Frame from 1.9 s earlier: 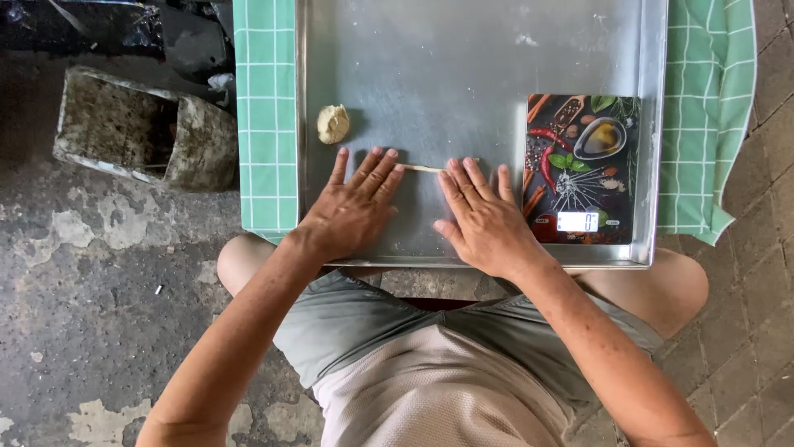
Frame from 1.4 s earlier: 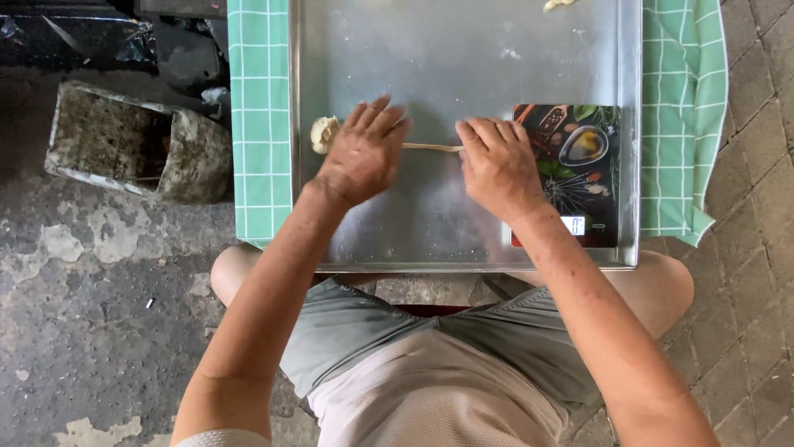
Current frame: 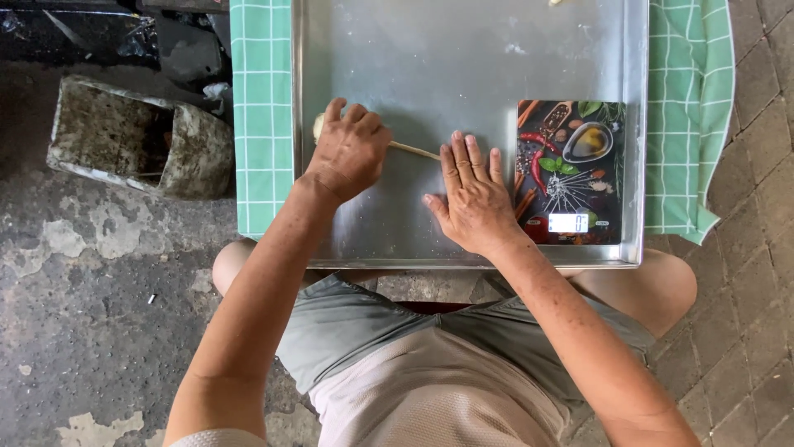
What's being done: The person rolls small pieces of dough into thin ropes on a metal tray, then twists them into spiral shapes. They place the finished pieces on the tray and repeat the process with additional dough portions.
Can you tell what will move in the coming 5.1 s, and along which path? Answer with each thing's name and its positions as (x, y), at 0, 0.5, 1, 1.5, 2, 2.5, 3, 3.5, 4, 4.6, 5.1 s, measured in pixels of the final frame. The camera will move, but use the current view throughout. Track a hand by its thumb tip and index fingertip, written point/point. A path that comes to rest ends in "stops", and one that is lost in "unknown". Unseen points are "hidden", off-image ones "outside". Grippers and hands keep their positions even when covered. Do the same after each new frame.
thin dough rope: (421, 151) (417, 155) (414, 162) (410, 157) (430, 166) (439, 162) (436, 163) (450, 171) (467, 182) (425, 183) (404, 163)
left hand: (384, 144)/(378, 144) (384, 163)/(398, 147) (383, 151)/(374, 159) (381, 150)/(378, 158) (405, 171)/(415, 152) (432, 169)/(440, 155) (461, 172)/(454, 136) (420, 170)/(431, 70) (451, 170)/(458, 75) (367, 33)/outside (396, 178)/(386, 166)
right hand: (425, 199)/(445, 149) (418, 200)/(440, 151) (419, 211)/(442, 159) (409, 201)/(431, 151) (451, 195)/(452, 152) (456, 162)/(458, 162) (464, 157)/(461, 142) (490, 214)/(459, 104) (524, 182)/(487, 74) (426, 167)/(428, 142) (455, 165)/(448, 160)

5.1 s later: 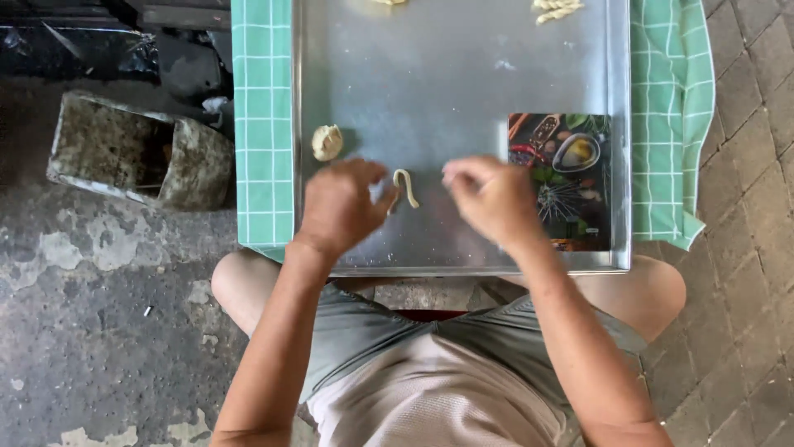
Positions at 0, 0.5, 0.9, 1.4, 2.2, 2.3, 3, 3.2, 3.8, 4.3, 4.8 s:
thin dough rope: (402, 174) (418, 187) (438, 175) hidden hidden hidden hidden (419, 167) (444, 165) (455, 170) (477, 168)
left hand: (395, 189)/(385, 178) (422, 193)/(424, 171) (454, 171)/(456, 170) (388, 140)/(398, 57) (387, 102)/(420, 31) (424, 151)/(445, 73) (412, 21)/outside (396, 23)/outside (423, 175)/(426, 165) (391, 130)/(391, 74) (457, 194)/(461, 115)
right hand: (451, 176)/(444, 171) (435, 181)/(433, 182) (445, 168)/(449, 157) (459, 224)/(429, 139) (481, 182)/(463, 73) (520, 135)/(492, 38) (435, 138)/(439, 89) (433, 138)/(440, 102) (466, 156)/(457, 141) (449, 177)/(448, 137) (512, 123)/(491, 47)

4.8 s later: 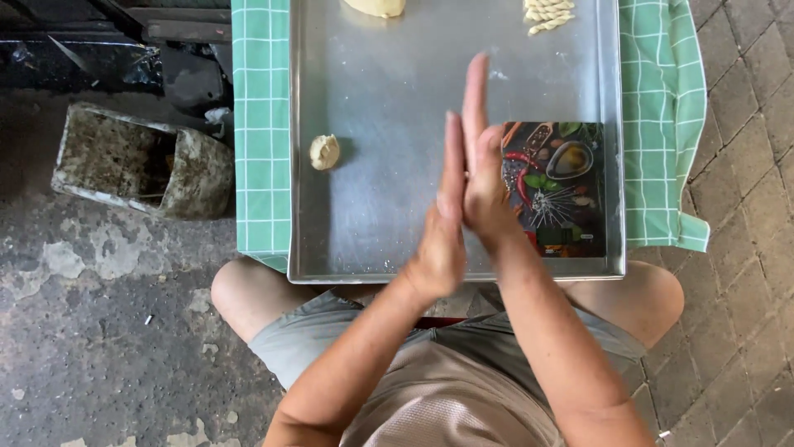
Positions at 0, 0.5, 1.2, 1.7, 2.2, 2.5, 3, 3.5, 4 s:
thin dough rope: (466, 175) (460, 167) (451, 156) (424, 139) (423, 138) (406, 152) (399, 168) (394, 180) (410, 173)
left hand: (445, 201)/(450, 124) (394, 149)/(471, 113) (454, 170)/(460, 135) (436, 148)/(435, 127) (401, 130)/(431, 75) (361, 127)/(428, 79) (363, 225)/(369, 130) (314, 138)/(387, 81) (322, 118)/(350, 104)
right hand: (496, 132)/(478, 59) (431, 156)/(458, 62) (481, 92)/(527, 16) (404, 171)/(407, 150) (406, 230)/(437, 120) (410, 209)/(431, 106) (382, 207)/(404, 114) (481, 147)/(494, 92) (444, 185)/(441, 174)

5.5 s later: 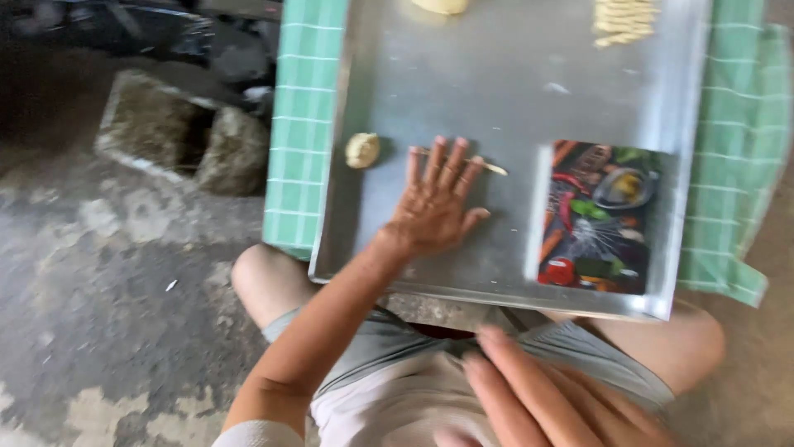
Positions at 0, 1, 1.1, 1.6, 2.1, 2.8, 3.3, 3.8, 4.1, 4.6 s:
thin dough rope: (462, 159) (443, 134) (445, 142) (458, 179) (461, 167) (466, 139) (457, 185) (457, 181) (457, 178) (460, 168)
left hand: (490, 213)/(479, 159) (455, 179)/(462, 165) (451, 174)/(454, 171) (439, 228)/(457, 186) (449, 214)/(457, 169) (453, 163)/(457, 112) (434, 177)/(430, 175) (440, 227)/(451, 182) (444, 224)/(451, 176) (452, 207)/(452, 159)
right hand: (453, 411)/(468, 345) (476, 187)/(475, 160) (477, 183)/(477, 175) (467, 238)/(468, 184) (464, 217)/(470, 167) (467, 167)/(482, 117) (494, 184)/(481, 178) (458, 227)/(466, 181) (458, 223)/(467, 176) (460, 204)/(473, 158)

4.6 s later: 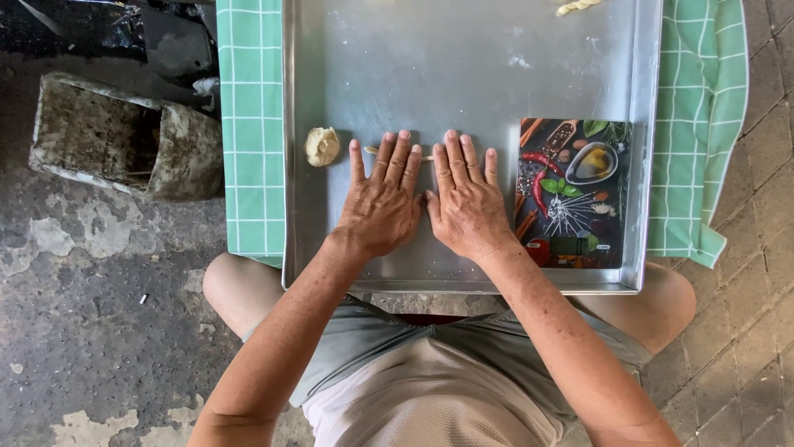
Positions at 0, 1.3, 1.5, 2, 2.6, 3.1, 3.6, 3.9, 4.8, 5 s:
thin dough rope: (426, 158) (427, 174) (424, 176) (423, 164) (427, 148) hidden hidden hidden (426, 172) (426, 165)
left hand: (421, 200)/(416, 149) (402, 213)/(415, 171) (407, 228)/(423, 181) (411, 213)/(421, 162) (421, 181)/(420, 126) (435, 104)/(427, 49) (440, 114)/(433, 63) (436, 146)/(425, 94) (411, 219)/(419, 171) (416, 209)/(419, 160)
right hand: (428, 195)/(437, 145) (442, 211)/(442, 175) (438, 225)/(432, 178) (430, 211)/(432, 162) (430, 178)/(438, 125) (429, 124)/(451, 69) (409, 151)/(443, 86) (410, 188)/(442, 122) (429, 226)/(434, 174) (428, 211)/(438, 159)

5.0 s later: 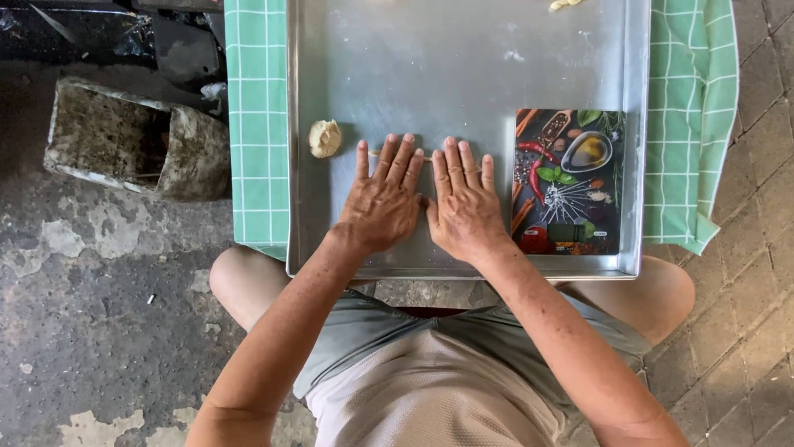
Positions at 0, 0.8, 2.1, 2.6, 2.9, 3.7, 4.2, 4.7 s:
thin dough rope: (426, 158) hidden hidden (426, 104) (432, 99) (427, 138) (427, 162) hidden
left hand: (416, 201)/(418, 154) (423, 194)/(426, 145) (423, 150)/(431, 101) (421, 156)/(429, 105) (424, 130)/(429, 84) (395, 143)/(398, 143) (411, 208)/(425, 165) (417, 198)/(423, 148)
right hand: (428, 203)/(437, 152) (434, 194)/(436, 144) (436, 150)/(441, 97) (432, 158)/(437, 104) (435, 138)/(442, 82) (462, 143)/(449, 139) (436, 204)/(429, 159) (431, 196)/(429, 144)

